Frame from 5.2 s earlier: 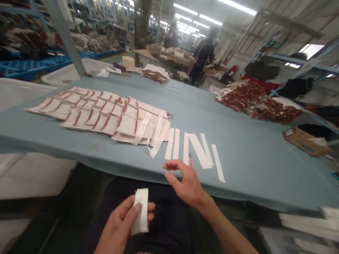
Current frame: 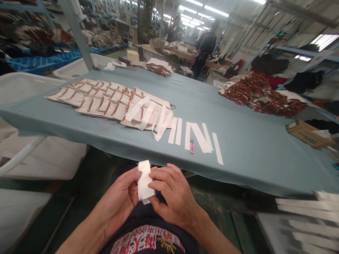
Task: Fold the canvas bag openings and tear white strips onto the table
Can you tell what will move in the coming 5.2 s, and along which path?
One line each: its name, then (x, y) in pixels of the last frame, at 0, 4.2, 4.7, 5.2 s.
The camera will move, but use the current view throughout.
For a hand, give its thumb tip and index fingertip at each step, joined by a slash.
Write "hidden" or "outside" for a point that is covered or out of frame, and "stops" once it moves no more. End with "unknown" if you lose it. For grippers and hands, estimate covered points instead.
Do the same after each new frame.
bundle of folded white strips: (145, 181) hidden hidden (178, 183)
right hand: (155, 192)/(148, 189) (237, 167)/(232, 168) (228, 167)/(224, 168) (219, 178)/(220, 181)

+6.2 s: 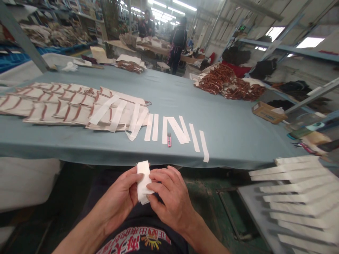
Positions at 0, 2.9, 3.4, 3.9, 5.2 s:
white strip: hidden (217, 134) (216, 137) (214, 140) (214, 140)
right hand: (151, 190)/(146, 190) (229, 132)/(229, 134) unknown

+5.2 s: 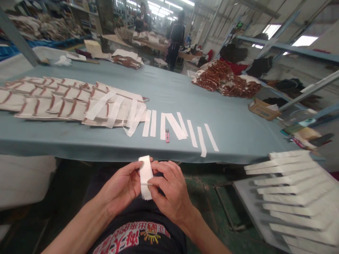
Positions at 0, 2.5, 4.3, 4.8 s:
white strip: hidden (227, 126) (219, 133) (220, 139)
right hand: (154, 182)/(149, 185) (239, 121)/(238, 124) (219, 135)/(221, 134) (223, 141)/(225, 141)

